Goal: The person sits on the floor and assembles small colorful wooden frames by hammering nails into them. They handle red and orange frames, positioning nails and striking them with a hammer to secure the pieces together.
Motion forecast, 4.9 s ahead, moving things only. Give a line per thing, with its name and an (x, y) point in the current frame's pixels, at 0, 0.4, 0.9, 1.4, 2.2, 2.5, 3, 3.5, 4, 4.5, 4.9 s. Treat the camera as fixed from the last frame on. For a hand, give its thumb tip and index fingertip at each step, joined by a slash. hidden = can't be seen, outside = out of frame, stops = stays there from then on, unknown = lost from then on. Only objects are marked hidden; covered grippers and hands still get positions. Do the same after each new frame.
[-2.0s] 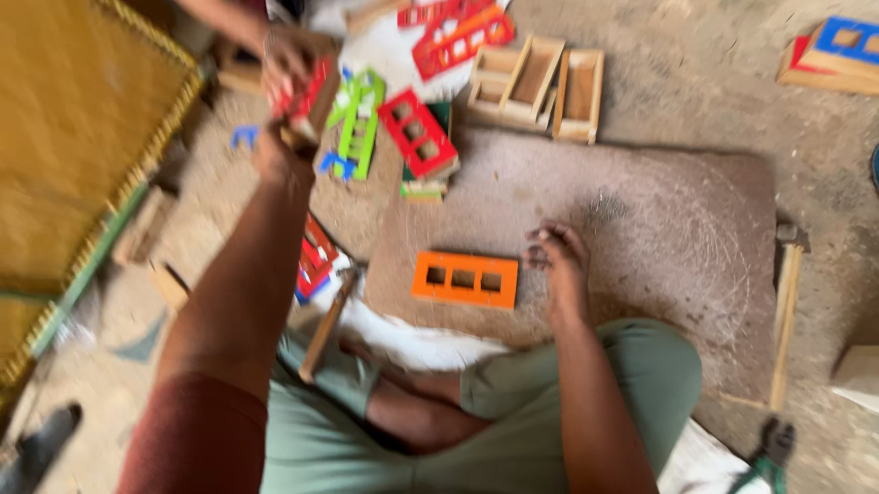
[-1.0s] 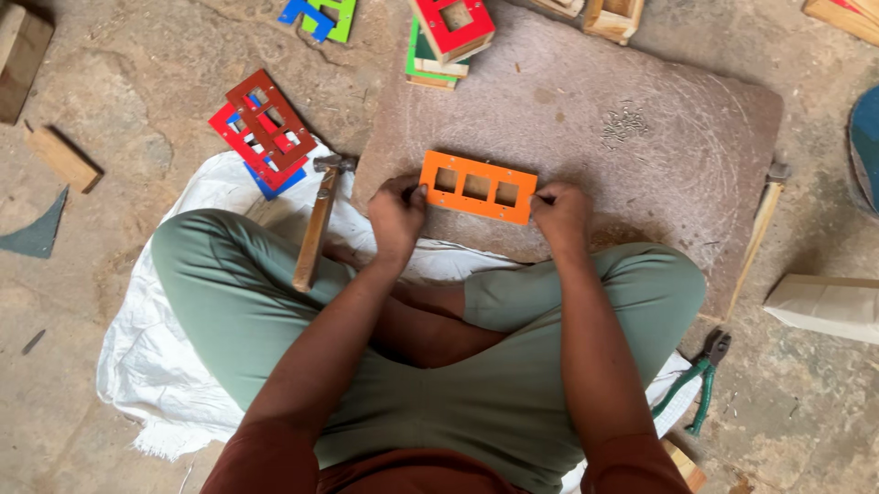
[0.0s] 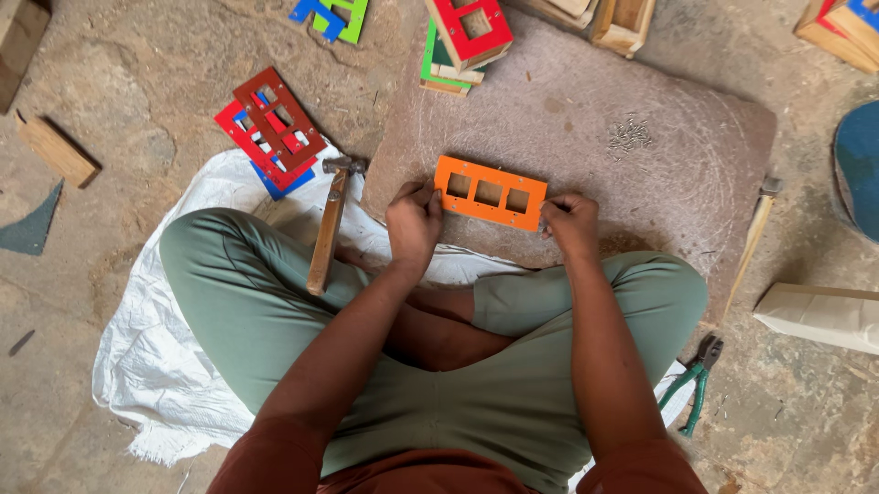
orange three-window panel: (489, 192) (490, 191) (491, 190) (494, 201) (498, 200) (499, 202) (479, 209) stops
wooden-handled hammer: (330, 224) (330, 224) (330, 224) (330, 224) (330, 224) (330, 224) (330, 224) (333, 238) (340, 237) (345, 238) (349, 236)
left hand: (436, 192)/(434, 181) (436, 193)/(434, 187) (441, 192)/(432, 180) (491, 224)/(517, 173) (490, 228)/(515, 171) (488, 231)/(515, 172) (419, 264)/(396, 194) (343, 261)/(325, 226) (351, 267)/(336, 234) (356, 271)/(343, 237) (361, 270)/(349, 233)
right hand: (543, 203)/(540, 207) (544, 202)/(543, 205) (544, 201)/(544, 205) (541, 210)/(545, 208) (543, 209)/(546, 207) (544, 209)/(548, 207) (609, 194)/(608, 192) (623, 166)/(628, 168) (487, 189)/(489, 181) (476, 173)/(476, 167) (475, 176)/(474, 171)

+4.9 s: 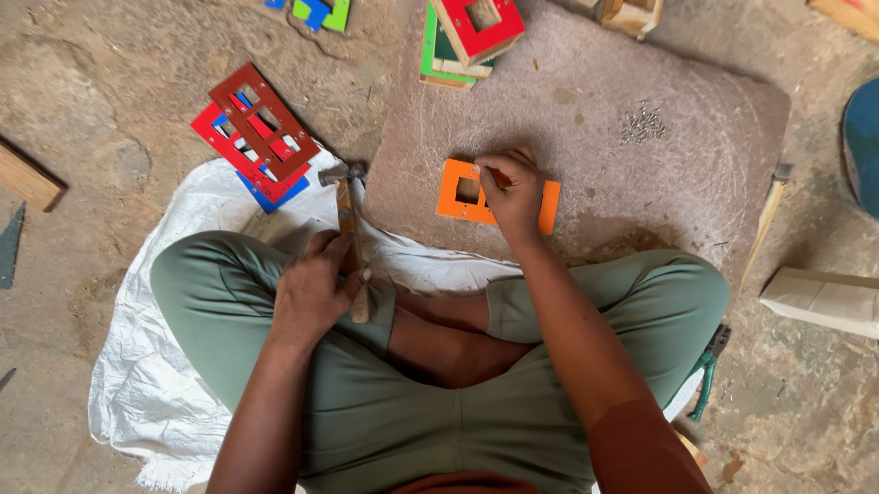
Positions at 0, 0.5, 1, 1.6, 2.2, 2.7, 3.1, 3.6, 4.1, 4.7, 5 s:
wooden-handled hammer: (349, 236) (360, 230) (359, 238) (382, 235) (382, 235) (382, 235) (382, 235) (382, 235) (382, 235) (355, 244) (353, 242)
small nail: (478, 165) (475, 175) (478, 171) hidden hidden (471, 166) (466, 158) (468, 159) (463, 169) stops
left hand: (365, 274)/(349, 234) (370, 272)/(354, 232) (374, 274)/(329, 207) (422, 202)/(425, 184) (403, 187)/(415, 168) (468, 158)/(474, 162) (461, 159)/(453, 137) (465, 157)/(458, 141) (391, 207)/(380, 189) (364, 264)/(322, 226) (357, 256)/(352, 236)
right hand: (480, 166)/(480, 161) (476, 171)/(477, 167) (478, 172)/(480, 165) (487, 171)/(481, 153) (492, 167)/(487, 149) (478, 171)/(482, 157) (476, 168)/(476, 156) (474, 167)/(476, 153) (465, 169)/(463, 164) (462, 174)/(461, 170) (462, 176)/(465, 170)

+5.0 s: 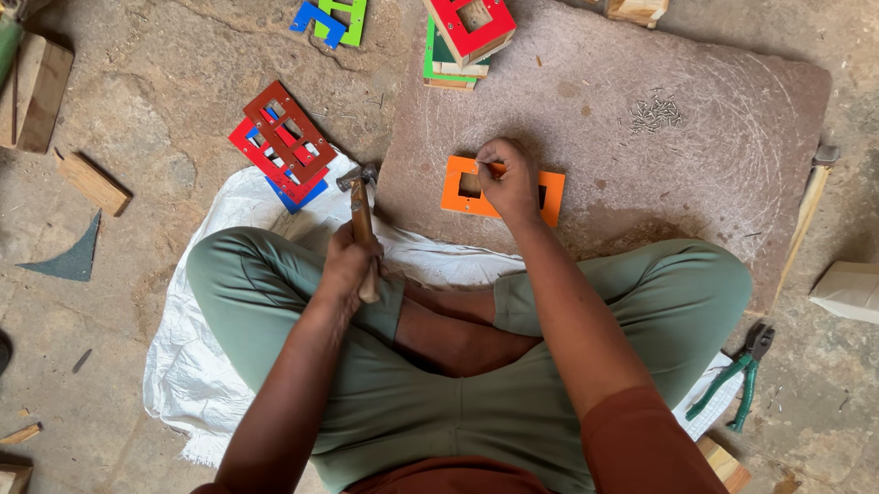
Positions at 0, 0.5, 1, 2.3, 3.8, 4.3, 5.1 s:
orange three-window panel: (489, 189) (489, 189) (489, 189) (489, 189) (498, 187) (504, 186) (511, 185)
wooden-handled hammer: (363, 229) (389, 187) (418, 174) stops
small nail: (479, 162) (490, 154) (498, 157) (494, 154) (490, 154) (488, 157) hidden
left hand: (380, 245)/(378, 227) (396, 224)/(378, 178) (388, 228)/(384, 223) (401, 179)/(400, 178) (455, 195)/(464, 156) (452, 197)/(459, 168) (459, 198)/(463, 161)
right hand: (480, 165)/(482, 160) (494, 157)/(491, 144) (503, 157)/(499, 147) (496, 157)/(499, 143) (492, 155)/(494, 147) (489, 161)/(488, 154) (636, 119)/(638, 109)

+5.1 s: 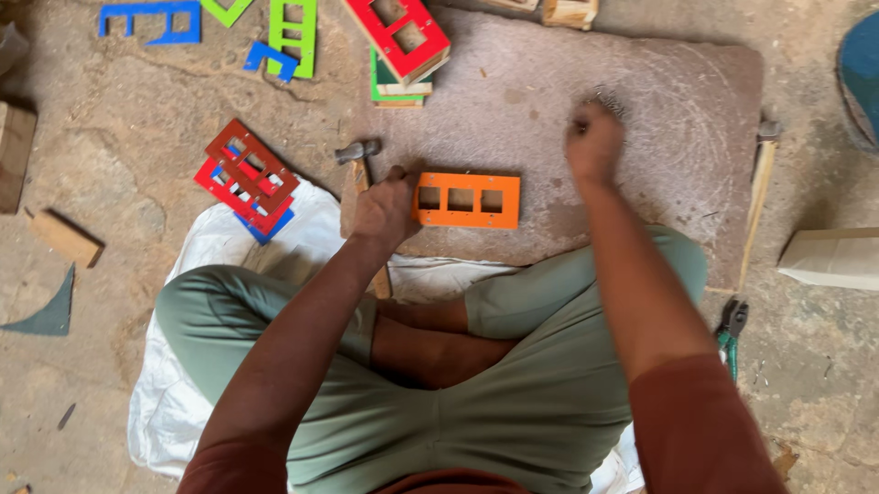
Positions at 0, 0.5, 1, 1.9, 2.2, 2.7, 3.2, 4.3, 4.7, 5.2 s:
wooden-handled hammer: (364, 192) (364, 192) (364, 192) (364, 192) (364, 192) (364, 192) (364, 192) (398, 217) (405, 216) (397, 210)
left hand: (414, 219)/(414, 183) (416, 226)/(416, 175) (414, 216)/(415, 189) (411, 218)/(417, 189) (410, 213)/(417, 170) (414, 214)/(420, 179) (410, 228)/(395, 159) (397, 257)/(395, 212) (402, 256)/(405, 212) (400, 248)/(397, 205)
right hand: (576, 123)/(575, 114) (570, 125)/(573, 122) (542, 126)/(543, 126) (433, 184)/(431, 178) (437, 184)/(435, 179) (439, 181)/(442, 164) (441, 177)/(445, 171) stops

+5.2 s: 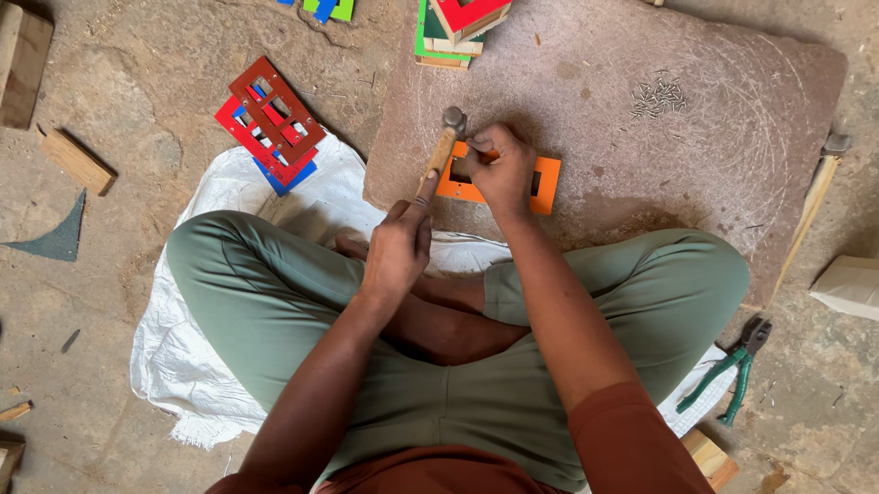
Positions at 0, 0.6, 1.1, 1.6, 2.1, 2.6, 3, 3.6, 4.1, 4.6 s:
orange three-window panel: (486, 177) (486, 177) (486, 177) (499, 173) (711, 67) (789, 68) (671, 40) (521, 170) stops
shallow wooden box frame: hidden hidden (496, 177) (496, 177) (514, 176) (585, 170) (521, 173) (516, 177) (514, 166) (515, 168)
wooden-handled hammer: (431, 178) (382, 197) (386, 197) (395, 197) (430, 192) stops
left hand: (427, 219)/(432, 172) (394, 216)/(383, 168) (396, 220)/(388, 168) (411, 225)/(396, 164) (487, 210)/(496, 134) (567, 204)/(615, 59) (472, 202)/(497, 122) (478, 210)/(465, 121) (454, 177)/(463, 122) (453, 172)/(463, 124)
right hand: (473, 144)/(480, 144) (489, 139)/(488, 118) (571, 152)/(577, 134) (518, 208)/(542, 138) (667, 123)/(711, 71) (768, 71)/(784, 55) (644, 107)/(688, 48) (544, 220)/(577, 133) (564, 204)/(585, 132) (570, 193)/(581, 139)

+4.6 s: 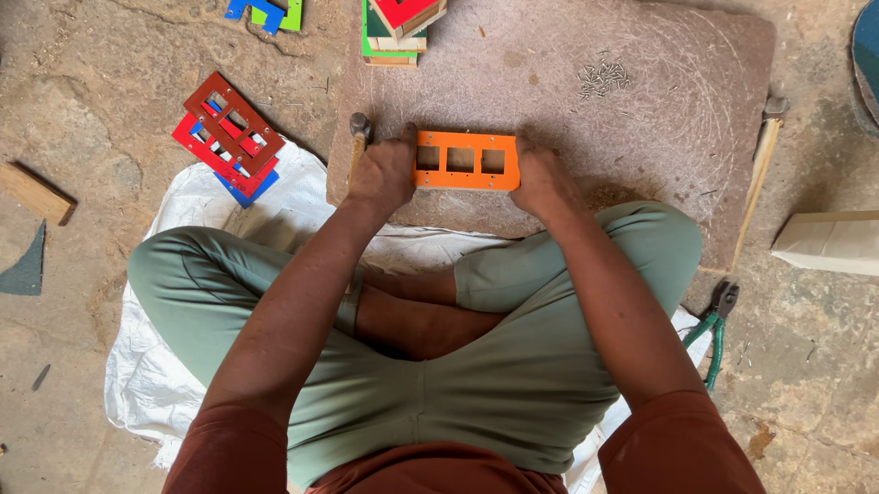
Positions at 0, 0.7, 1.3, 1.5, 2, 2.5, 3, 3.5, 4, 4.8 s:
wooden-handled hammer: (356, 165) (356, 165) (356, 165) (356, 165) (356, 165) (356, 165) (356, 165) (356, 165) (304, 213) (310, 192)
small nail: hidden hidden hidden hidden hidden hidden hidden (486, 154) (418, 139) (420, 136)
left hand: (401, 171)/(405, 125) (405, 178)/(408, 138) (409, 185)/(410, 140) (410, 190)/(410, 139) (388, 214)/(356, 128) (303, 256)/(296, 226) (322, 247)/(317, 221) (330, 249)/(325, 224) (332, 251)/(329, 227) (340, 250)/(334, 226)
right hand: (515, 181)/(517, 129) (515, 195)/(525, 126) (517, 197)/(515, 132) (527, 209)/(535, 130) (566, 147)/(573, 118) (574, 126)/(572, 117) (565, 134)/(565, 124) (487, 147)/(484, 142) (420, 138)/(417, 133) (425, 141)/(422, 134)

